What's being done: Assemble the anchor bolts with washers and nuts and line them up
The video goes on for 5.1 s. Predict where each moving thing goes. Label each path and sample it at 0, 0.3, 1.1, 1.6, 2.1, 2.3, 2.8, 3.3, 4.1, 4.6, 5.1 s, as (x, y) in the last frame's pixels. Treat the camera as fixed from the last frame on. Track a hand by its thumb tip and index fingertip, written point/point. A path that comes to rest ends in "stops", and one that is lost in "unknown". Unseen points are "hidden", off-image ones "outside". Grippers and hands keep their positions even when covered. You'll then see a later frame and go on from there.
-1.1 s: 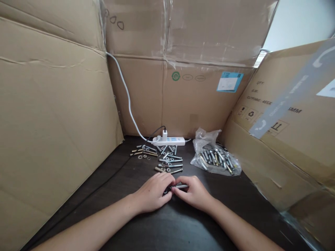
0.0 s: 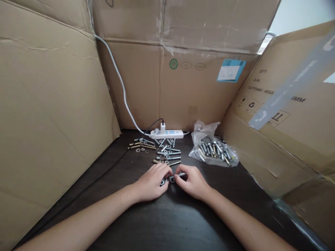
steel anchor bolt: (179, 175) (178, 175) (173, 174) (171, 176) (176, 170) (175, 171) (149, 152) stops
silver expansion sleeve: (182, 174) (180, 174) (171, 175) (166, 177) (140, 157) (137, 154) hidden hidden hidden hidden hidden
steel hex nut: (163, 183) (163, 183) (163, 183) (163, 183) (163, 183) (163, 183) (163, 183) (163, 183) (161, 184) (137, 160) hidden
left hand: (167, 181)/(171, 179) (169, 183)/(172, 179) (167, 179)/(165, 181) (162, 181)/(163, 180) (138, 158)/(138, 159) (134, 157)/(135, 156) (132, 153)/(133, 153) (135, 154)/(135, 152) (132, 153)/(134, 151) stops
right hand: (176, 176)/(176, 178) (178, 176)/(178, 179) (175, 173)/(177, 179) (174, 175)/(175, 180) (177, 172)/(176, 173) (175, 173)/(175, 173) (147, 154)/(150, 156) (148, 153)/(150, 155) (173, 197)/(158, 187) (138, 171)/(135, 162) (149, 163)/(148, 154)

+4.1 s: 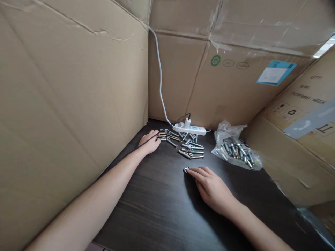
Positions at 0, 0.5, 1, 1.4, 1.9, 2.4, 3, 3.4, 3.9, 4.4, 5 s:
steel hex nut: (186, 170) (163, 147) hidden hidden hidden hidden hidden hidden hidden hidden hidden
steel anchor bolt with sleeve: hidden hidden hidden (254, 158) (244, 153) (246, 152) (193, 159) (195, 160) (195, 163) (194, 164) (200, 167)
steel hex nut: hidden hidden hidden hidden hidden hidden (186, 155) (188, 158) (194, 163) (191, 163) (194, 165)
left hand: (158, 139)/(160, 138) (157, 139)/(159, 137) (158, 139)/(159, 137) (166, 143)/(165, 144) (171, 148)/(169, 150) (172, 149)/(170, 152) (185, 157)/(189, 154) (186, 161)/(189, 160) (193, 167)/(194, 165) (194, 167)/(195, 164) (193, 168)/(196, 167)
right hand: (200, 182)/(186, 172) (166, 155)/(162, 147) (177, 150)/(175, 143) (251, 158)/(249, 154) (243, 153)/(245, 155) (245, 152)/(244, 157) (200, 163)/(199, 167) (200, 164)/(200, 168) (197, 167)/(194, 168) (196, 169)/(195, 172) (195, 170)/(193, 166)

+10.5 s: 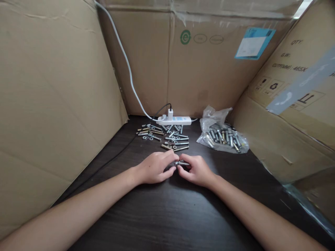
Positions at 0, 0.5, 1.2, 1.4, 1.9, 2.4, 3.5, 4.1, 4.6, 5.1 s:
left hand: (174, 168)/(177, 163) (175, 164)/(175, 166) (175, 167)/(177, 164) (175, 165)/(176, 165) (174, 166)/(178, 163) (175, 167)/(176, 165) (178, 163)/(177, 161) (178, 158)/(175, 165) (177, 164)/(180, 162) (179, 159)/(179, 161)

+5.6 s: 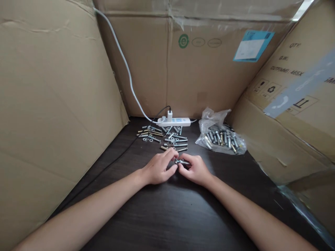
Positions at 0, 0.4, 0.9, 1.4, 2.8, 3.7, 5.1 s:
steel hex nut: (176, 161) (177, 161) (176, 163) (172, 161) (169, 167) stops
left hand: (176, 165)/(178, 161) (175, 166)/(179, 162) (176, 162)/(174, 167) (174, 161)/(170, 166) (177, 167)/(178, 166) (177, 165)/(177, 162) (173, 167)/(170, 165)

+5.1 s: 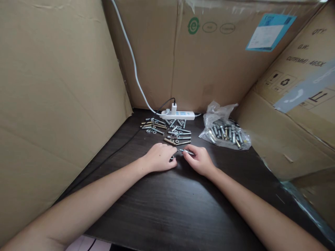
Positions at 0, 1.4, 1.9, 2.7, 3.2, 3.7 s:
flat steel washer: (185, 151) (182, 153) (180, 153) (181, 159) hidden hidden
left hand: (175, 159)/(172, 157) (179, 158)/(183, 153) (180, 157)/(181, 153) (179, 159)/(182, 153) (181, 160)/(183, 156) (178, 158)/(178, 157)

